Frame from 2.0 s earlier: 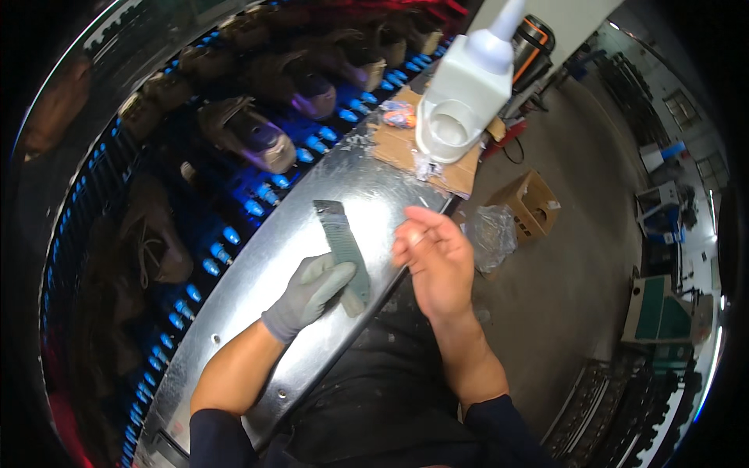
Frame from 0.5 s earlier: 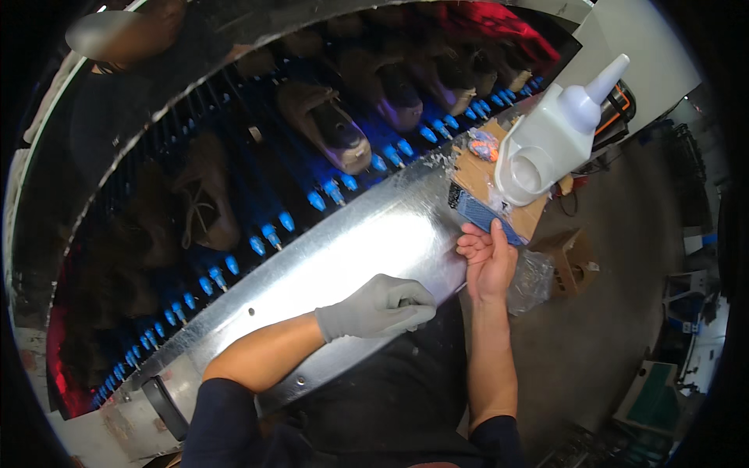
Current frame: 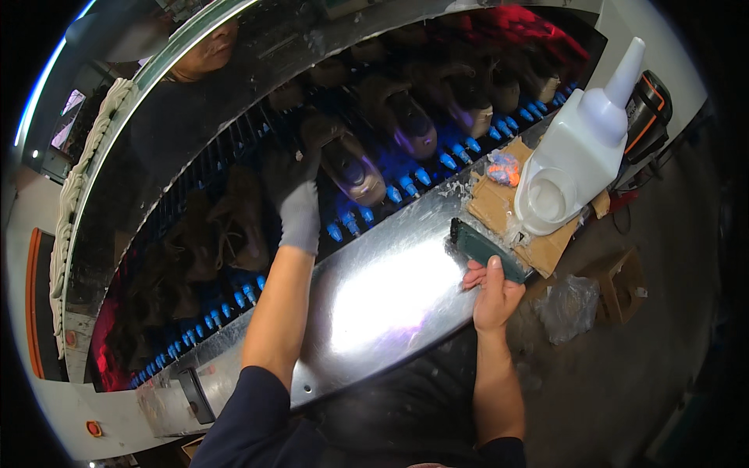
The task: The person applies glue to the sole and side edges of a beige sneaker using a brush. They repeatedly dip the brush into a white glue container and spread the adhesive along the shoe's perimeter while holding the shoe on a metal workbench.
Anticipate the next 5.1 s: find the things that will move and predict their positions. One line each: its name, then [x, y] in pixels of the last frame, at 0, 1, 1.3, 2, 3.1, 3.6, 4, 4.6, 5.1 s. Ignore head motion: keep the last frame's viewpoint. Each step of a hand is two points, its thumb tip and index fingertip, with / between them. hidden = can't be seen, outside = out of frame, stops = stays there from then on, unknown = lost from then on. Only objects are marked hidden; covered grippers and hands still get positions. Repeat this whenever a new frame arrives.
blue-green glue brush: [488, 250] [523, 260] [524, 260] [599, 240] [579, 200] [519, 267] [494, 290] [488, 288] [470, 312]
beige sneaker: [345, 161] [354, 379] [349, 314] [406, 316] [386, 296] [389, 291] stops
left hand: [308, 180]/[309, 151] [320, 369]/[337, 330] [390, 342]/[404, 270] [411, 355]/[417, 273] [374, 343]/[359, 311] [343, 316]/[344, 294] [335, 322]/[345, 274] [331, 325]/[342, 279] [333, 322]/[348, 275]
right hand: [495, 256]/[471, 271] [534, 272]/[524, 258] [527, 270]/[522, 260] [597, 242]/[595, 239] [586, 200]/[581, 207] [534, 269]/[524, 266] [501, 293]/[496, 287] [486, 297]/[493, 283] [468, 318]/[476, 303]

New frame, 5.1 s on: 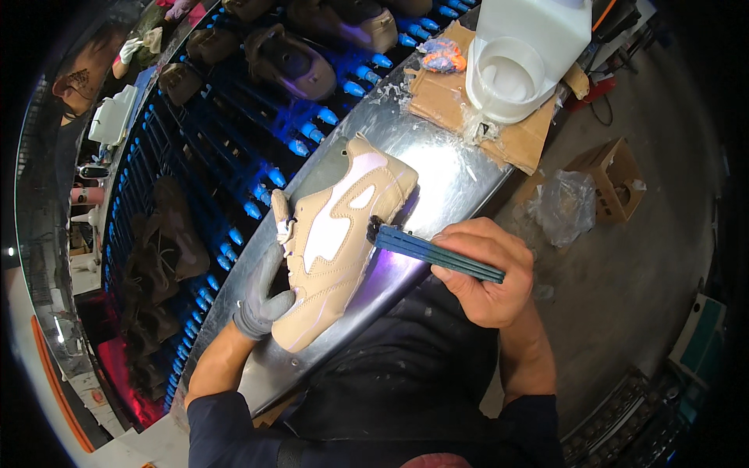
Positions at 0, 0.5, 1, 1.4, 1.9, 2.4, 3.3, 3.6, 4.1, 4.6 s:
blue-green glue brush: [434, 253] [424, 270] [437, 266] [417, 296] [392, 351] [459, 269] [471, 339] [456, 382] [484, 409] [517, 424]
beige sneaker: [341, 241] [339, 235] [350, 227] [351, 228] [353, 229] [360, 246] [367, 253] [368, 254] [394, 250] [457, 224]
left hand: [293, 294]/[295, 235] [299, 279]/[295, 224] [323, 273]/[313, 253] [323, 271]/[313, 257] [329, 277]/[315, 253] [372, 296]/[351, 254] [364, 305]/[371, 256] [375, 303]/[384, 248] [411, 303]/[435, 231] [432, 269]/[487, 197]
right hand: [435, 262]/[439, 239] [439, 278]/[431, 270] [436, 286]/[435, 271] [420, 307]/[423, 289] [401, 349]/[396, 336] [469, 291]/[463, 269] [474, 352]/[480, 334] [457, 383]/[469, 385] [482, 405]/[496, 415] [532, 413]/[530, 429]

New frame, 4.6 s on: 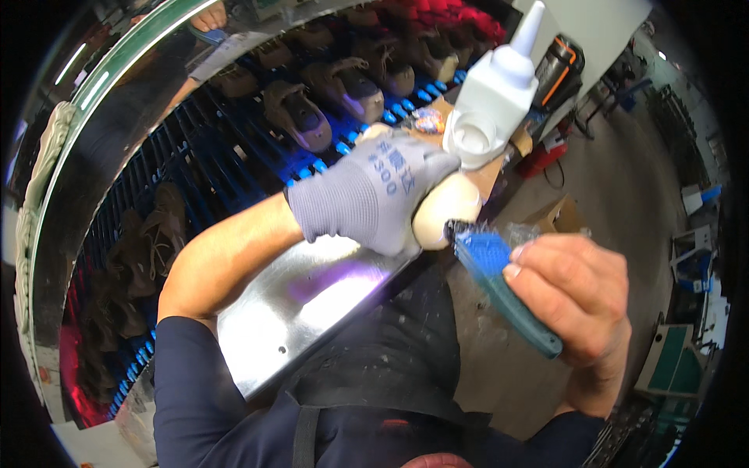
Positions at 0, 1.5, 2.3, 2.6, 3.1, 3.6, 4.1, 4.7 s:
blue-green glue brush: [503, 287] [518, 173] [486, 136] [491, 149] [456, 194] [464, 185] [454, 215] [429, 249]
beige sneaker: [435, 199] [333, 204] [341, 229] [343, 238] [340, 241] [340, 246] [342, 243] [342, 234]
left hand: [419, 233]/[453, 181] [305, 252]/[309, 193] [311, 239]/[327, 203] [302, 257]/[323, 210] [296, 255]/[326, 217] [295, 261]/[327, 223] [300, 250]/[331, 216] [305, 238]/[329, 206]
right hand: [511, 289]/[512, 268] [525, 176]/[519, 173] [486, 137]/[491, 139] [505, 146]/[499, 150] [475, 199]/[459, 192] [475, 191]/[467, 185] [458, 228]/[459, 207] [435, 254]/[439, 235]

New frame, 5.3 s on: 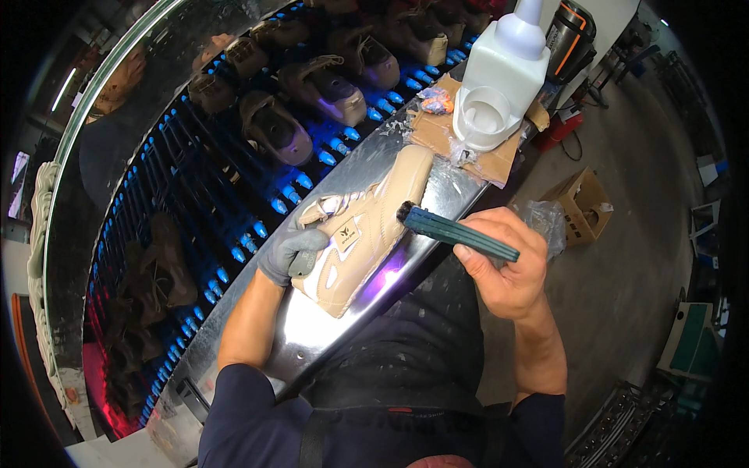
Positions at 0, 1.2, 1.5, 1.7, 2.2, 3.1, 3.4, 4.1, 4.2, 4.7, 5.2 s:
blue-green glue brush: [458, 233] [425, 263] [427, 252] [428, 255] [440, 218] [452, 238] [450, 249] [445, 261] [443, 264] [427, 279] [422, 298]
beige sneaker: [363, 232] [363, 225] [365, 223] [364, 223] [360, 214] [362, 217] [361, 217] [362, 209] [362, 209] [366, 203] [364, 200]
left hand: [326, 239]/[349, 199] [330, 235]/[348, 193] [331, 234]/[350, 193] [330, 233]/[348, 190] [320, 211]/[339, 185] [330, 215]/[346, 180] [330, 214]/[348, 178] [330, 208]/[349, 170] [329, 206]/[347, 170] [335, 198]/[348, 158] [336, 190]/[348, 153]
right hand: [460, 247]/[463, 227] [445, 270]/[434, 251] [448, 260]/[438, 240] [443, 264]/[437, 245] [444, 236]/[444, 214] [458, 249]/[459, 224] [453, 260]/[456, 238] [446, 270]/[451, 253] [442, 275]/[448, 257] [433, 284]/[434, 264] [436, 295]/[429, 281]

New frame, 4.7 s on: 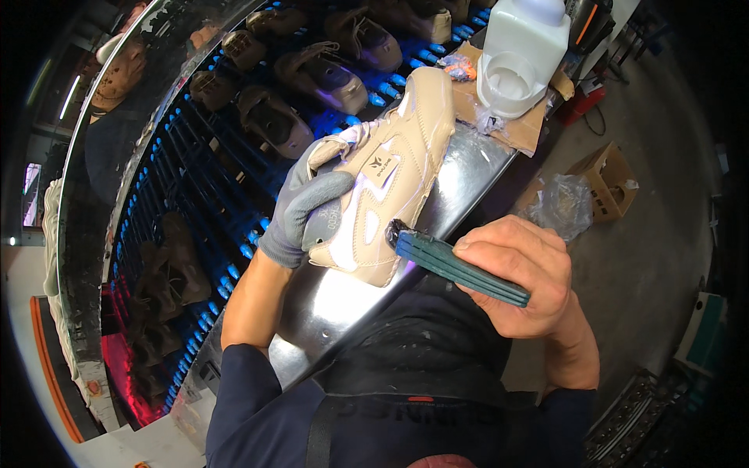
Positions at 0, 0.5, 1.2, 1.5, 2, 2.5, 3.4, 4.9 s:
blue-green glue brush: [456, 266] [451, 288] [476, 247] [492, 243] [507, 228] [502, 205] [496, 189] [444, 163]
beige sneaker: [384, 179] [381, 176] [380, 146] [376, 137] [384, 121] [387, 105] [366, 152] [177, 204]
left hand: [349, 176]/[361, 131] [349, 166]/[361, 125] [336, 126]/[347, 95] [336, 112]/[347, 87] [347, 86]/[357, 75] [382, 141]/[358, 70] [365, 166]/[358, 125] [192, 203]/[183, 181]
right hand: [462, 271]/[464, 250] [466, 284]/[459, 268] [484, 253]/[484, 227] [498, 246]/[501, 218] [513, 233]/[523, 197] [531, 205]/[526, 189] [496, 215]/[490, 189] [452, 169]/[444, 169]

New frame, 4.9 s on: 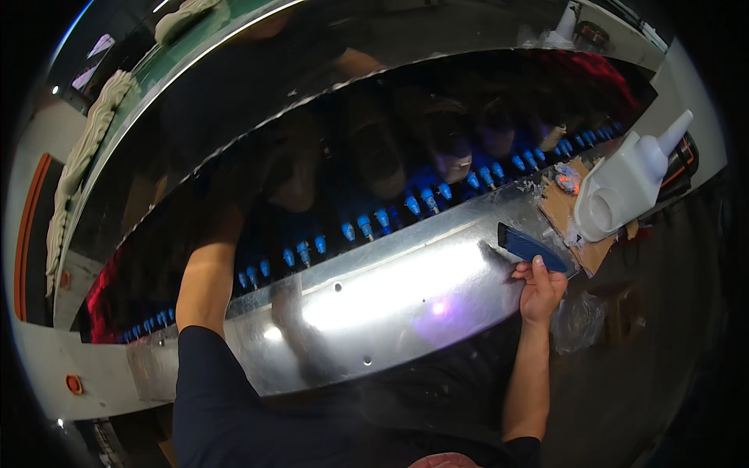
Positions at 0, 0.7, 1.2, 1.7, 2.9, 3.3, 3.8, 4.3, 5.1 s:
blue-green glue brush: [534, 249] [529, 244] [528, 250] [540, 243] [581, 267] [631, 233] [614, 212] [629, 229] [571, 266]
beige sneaker: [446, 138] [446, 138] [418, 138] [461, 213] [572, 237] [495, 274] [471, 271] [470, 274] [478, 274]
left hand: [282, 164]/[284, 138] [271, 146]/[270, 127] [400, 158]/[395, 147] [407, 220]/[412, 186] [534, 270]/[534, 152] [448, 342]/[477, 250] [434, 329]/[448, 261] [414, 299]/[416, 279] [405, 298]/[418, 245]
right hand: [538, 258]/[531, 254] [535, 253]/[528, 251] [532, 256]/[524, 257] [551, 249]/[543, 243] [590, 275]/[583, 268] [629, 233]/[626, 234] [614, 215]/[617, 217] [639, 237]/[632, 233] [571, 273]/[566, 271]

